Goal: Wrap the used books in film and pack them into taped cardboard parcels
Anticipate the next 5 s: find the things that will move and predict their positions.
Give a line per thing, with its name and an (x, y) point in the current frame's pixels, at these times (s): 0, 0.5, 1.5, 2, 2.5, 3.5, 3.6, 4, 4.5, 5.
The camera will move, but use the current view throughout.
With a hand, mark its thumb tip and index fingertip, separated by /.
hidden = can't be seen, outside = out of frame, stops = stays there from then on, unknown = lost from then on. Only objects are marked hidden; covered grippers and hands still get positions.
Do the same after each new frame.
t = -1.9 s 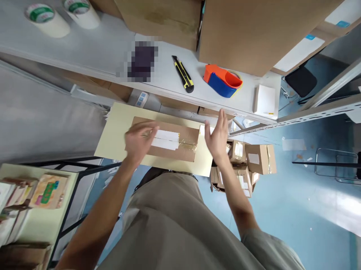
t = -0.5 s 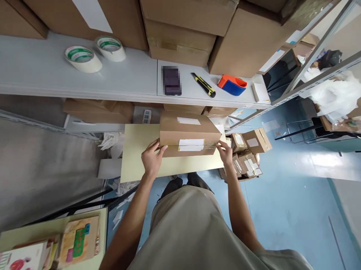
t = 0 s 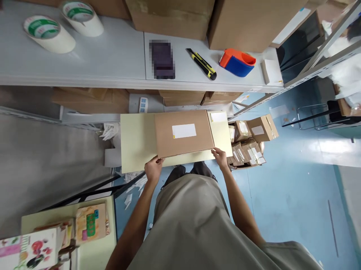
white adhesive label: (218, 117) (218, 117) (216, 117) (220, 114) (231, 112) (241, 120) (243, 119) (246, 118) (259, 126) (262, 129)
right hand: (211, 149)/(210, 149) (217, 139)/(215, 139) (221, 121)/(220, 120) (219, 121)/(220, 116) (233, 112)/(232, 113) (243, 120)/(240, 125) (245, 120)/(241, 125) (252, 117)/(248, 123) (259, 120)/(257, 124) (264, 124)/(260, 127)

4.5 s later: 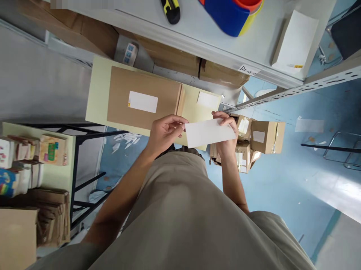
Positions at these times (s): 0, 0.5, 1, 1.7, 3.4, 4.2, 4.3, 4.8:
white adhesive label: (210, 132) (206, 138) (203, 142) (188, 133) outside outside outside (72, 96)
left hand: (186, 126)/(186, 124) (182, 127)/(183, 132) (183, 134)/(179, 139) (182, 131)/(181, 134) unknown
right hand: (219, 123)/(219, 128) (215, 132)/(217, 134) (208, 131)/(208, 133) (181, 133)/(180, 131) (5, 92)/(23, 102) (46, 91)/(70, 99) (51, 90)/(77, 99) (119, 106)/(133, 109)

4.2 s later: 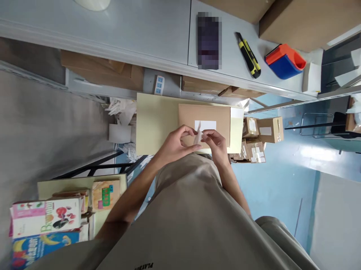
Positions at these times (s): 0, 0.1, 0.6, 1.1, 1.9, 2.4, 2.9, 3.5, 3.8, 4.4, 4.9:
white adhesive label: (198, 135) (206, 134) (226, 134) (229, 137) (209, 128) (208, 126) (208, 126) (208, 127) (207, 127) stops
left hand: (201, 147)/(191, 137) (209, 146)/(197, 139) (212, 134)/(203, 137) (213, 137)/(206, 139) (194, 126)/(191, 129) (193, 124)/(191, 126) (193, 124)/(191, 126) (194, 124)/(193, 127) (195, 124)/(193, 126) (194, 125)/(193, 126) (193, 128)/(193, 127)
right hand: (202, 135)/(202, 136) (207, 133)/(206, 135) (230, 133)/(227, 132) (230, 135)/(227, 138) (213, 126)/(213, 130) (214, 125)/(212, 128) (215, 125)/(213, 129) (212, 126)/(212, 127) (207, 126)/(206, 127) (196, 125)/(197, 125) (193, 118)/(197, 125)

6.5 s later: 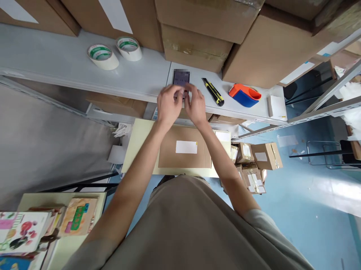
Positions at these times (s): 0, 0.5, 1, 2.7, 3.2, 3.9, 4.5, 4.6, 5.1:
taped cardboard parcel: (186, 147) (186, 147) (186, 147) (231, 211) (238, 216) (233, 196) (233, 196) (233, 196) hidden
white adhesive label: (187, 147) (187, 147) (187, 147) (261, 237) (269, 232) hidden hidden hidden hidden
left hand: (183, 91)/(183, 92) (167, 77)/(169, 73) (156, 155)/(158, 157) (229, 235)/(226, 230) (247, 236)/(242, 228) (259, 237)/(251, 228) (235, 251)/(232, 242) (228, 258)/(224, 247) outside
right hand: (186, 94)/(183, 88) (188, 85)/(185, 80) (220, 156)/(219, 153) (288, 246)/(275, 234) unknown

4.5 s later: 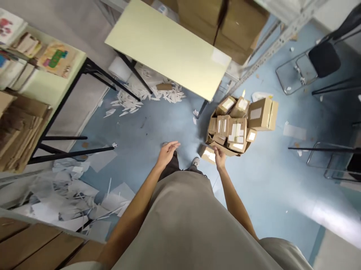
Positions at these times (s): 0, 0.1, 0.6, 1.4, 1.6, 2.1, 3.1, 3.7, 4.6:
blue book with banana cover: (5, 62) (5, 62) (5, 62) (5, 62) (5, 62) outside outside outside outside
left hand: (177, 145)/(179, 143) (164, 139)/(168, 137) (51, 93)/(75, 99) outside outside outside outside outside outside
right hand: (215, 146)/(213, 147) (205, 138)/(204, 138) (119, 81)/(125, 85) outside outside outside outside outside outside

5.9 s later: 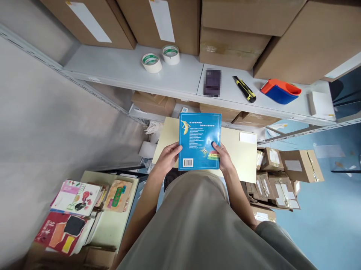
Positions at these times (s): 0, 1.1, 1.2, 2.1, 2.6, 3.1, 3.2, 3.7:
blue book with banana cover: (200, 141) (192, 142) (194, 143) (194, 150) (192, 150) (187, 147) (189, 146) (205, 141)
left hand: (182, 146)/(187, 144) (181, 144)/(175, 134) (178, 145)/(177, 139) (174, 150)/(173, 148) (173, 151)/(173, 145) (173, 145)/(172, 149) (165, 144)/(172, 149) (198, 162)/(201, 158)
right hand: (213, 143)/(208, 141) (205, 144)/(200, 142) (208, 144)/(203, 142) (210, 151)/(203, 147) (211, 142)/(206, 139) (206, 144)/(206, 147) (211, 140)/(206, 147) (199, 148)/(199, 141)

